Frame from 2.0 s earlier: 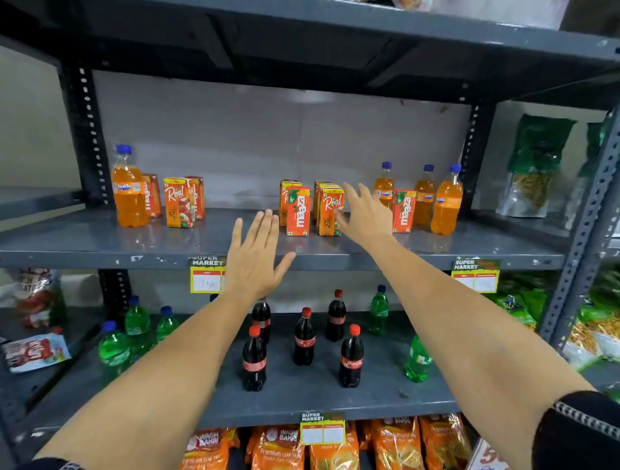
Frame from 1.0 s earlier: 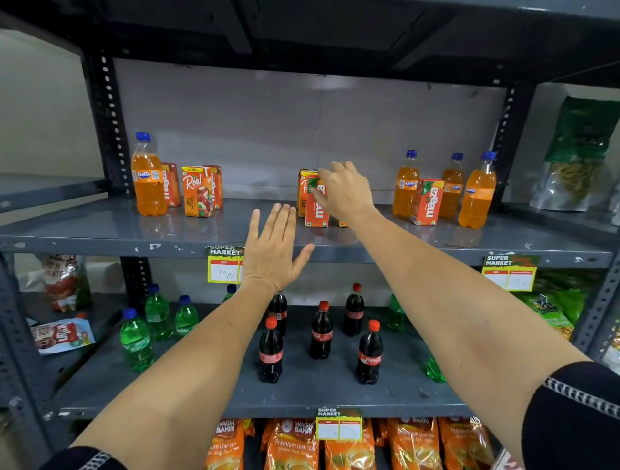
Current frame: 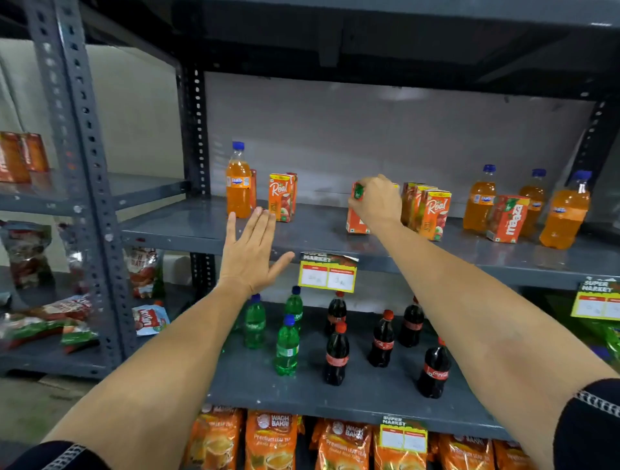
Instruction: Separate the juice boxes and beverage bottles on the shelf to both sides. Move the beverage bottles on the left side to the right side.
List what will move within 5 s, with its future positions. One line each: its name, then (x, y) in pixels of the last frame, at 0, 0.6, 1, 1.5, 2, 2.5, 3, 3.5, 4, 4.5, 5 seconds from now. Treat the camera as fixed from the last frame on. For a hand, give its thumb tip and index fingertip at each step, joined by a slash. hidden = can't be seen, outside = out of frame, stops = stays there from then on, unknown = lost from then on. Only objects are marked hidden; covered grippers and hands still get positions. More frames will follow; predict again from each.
red Maaza juice box: (357, 209) (228, 199) (219, 200) stops
orange Fanta bottle: (238, 183) (238, 183) (238, 183) (238, 183) (240, 170) (255, 176) (338, 191) (489, 210) (509, 214) stops
left hand: (290, 250)/(268, 215) (197, 234)/(184, 201) (195, 235)/(180, 207) (197, 236)/(183, 210) (197, 234)/(185, 211) (196, 234)/(186, 211) (319, 247)/(303, 221) (476, 261)/(445, 238) (490, 266)/(459, 247) stops
right hand: (355, 197)/(359, 190) (220, 184)/(228, 176) (202, 173)/(221, 166) (222, 151)/(227, 135) (232, 154)/(234, 146) (253, 142)/(251, 140) (344, 151)/(339, 148) (496, 170)/(489, 168) (523, 176)/(514, 167) (523, 179)/(526, 175) (521, 195)/(516, 194)

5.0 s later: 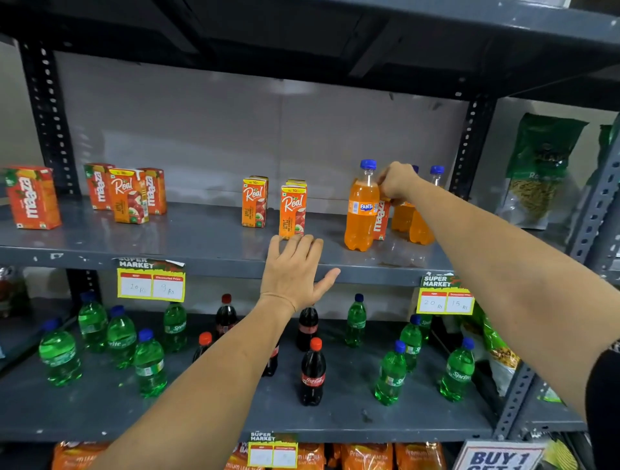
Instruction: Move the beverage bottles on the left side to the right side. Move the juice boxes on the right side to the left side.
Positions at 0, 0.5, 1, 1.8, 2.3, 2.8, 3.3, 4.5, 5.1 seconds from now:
red Maaza juice box: (381, 217) (404, 216) (358, 231) (109, 201) stops
orange Real juice box: (129, 196) (129, 196) (129, 196) (129, 196) (129, 196) (121, 194) (130, 184) (249, 211) (247, 210)
left hand: (333, 265)/(312, 244) (324, 273)/(302, 244) (219, 255)/(205, 220) (48, 264)/(54, 224) (57, 267)/(52, 229) (60, 263)/(55, 228) (60, 261)/(56, 227) (233, 271)/(212, 240) (229, 267)/(213, 240)
right hand: (382, 190)/(382, 190) (392, 195)/(411, 189) (341, 211)/(362, 199) (73, 180)/(108, 169) (71, 164)/(112, 166) (88, 169)/(119, 162) (107, 176)/(120, 171) (235, 190)/(239, 186) (232, 183)/(237, 176)

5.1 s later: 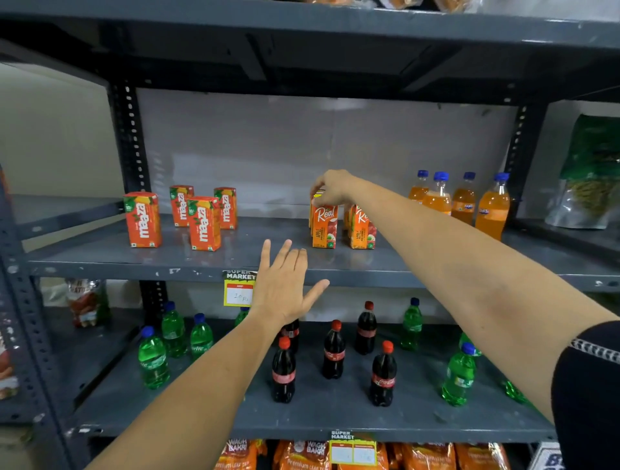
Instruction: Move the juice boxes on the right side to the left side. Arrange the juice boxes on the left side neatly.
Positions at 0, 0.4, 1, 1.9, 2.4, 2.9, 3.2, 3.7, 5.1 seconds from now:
red Maaza juice box: (142, 220) (142, 220) (147, 220) (153, 219) (154, 219) (161, 220) (168, 219) (179, 217) (171, 213)
left hand: (324, 277)/(299, 252) (296, 277)/(274, 254) (156, 230)/(146, 199) (148, 228)/(144, 195) (136, 217)/(145, 191) (143, 224)/(146, 201) (150, 222)/(149, 198) (160, 220)/(160, 200) (198, 230)/(169, 240)
right hand: (313, 200)/(314, 192) (300, 197)/(303, 185) (194, 214)/(204, 182) (186, 229)/(203, 198) (200, 221)/(205, 198) (204, 230)/(215, 210) (202, 224)/(214, 207) (206, 222)/(217, 210) (273, 236)/(284, 232)

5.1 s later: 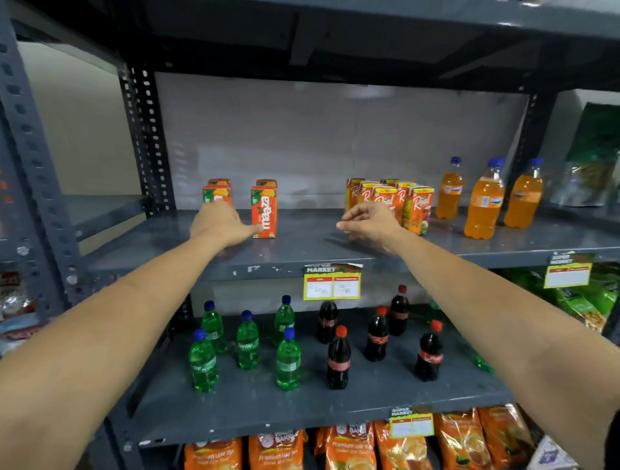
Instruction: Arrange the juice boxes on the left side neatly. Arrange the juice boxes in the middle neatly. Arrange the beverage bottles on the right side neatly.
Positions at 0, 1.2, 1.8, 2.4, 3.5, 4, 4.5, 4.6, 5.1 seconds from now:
orange Fanta bottle: (525, 197) (525, 197) (525, 197) (525, 197) (521, 197) (517, 196) (511, 196) stops
left hand: (264, 225)/(235, 237) (390, 225)/(369, 214) (393, 229)/(366, 222) (426, 230)/(416, 231) (493, 214)/(468, 189) (493, 211)/(466, 183) (490, 211)/(465, 183) (490, 211)/(467, 183) (484, 212)/(463, 185)
right hand: (338, 228)/(345, 223) (421, 222)/(419, 211) (420, 222)/(422, 209) (473, 235)/(473, 230) (528, 197)/(531, 184) (527, 197)/(522, 184) (520, 197)/(514, 184) stops

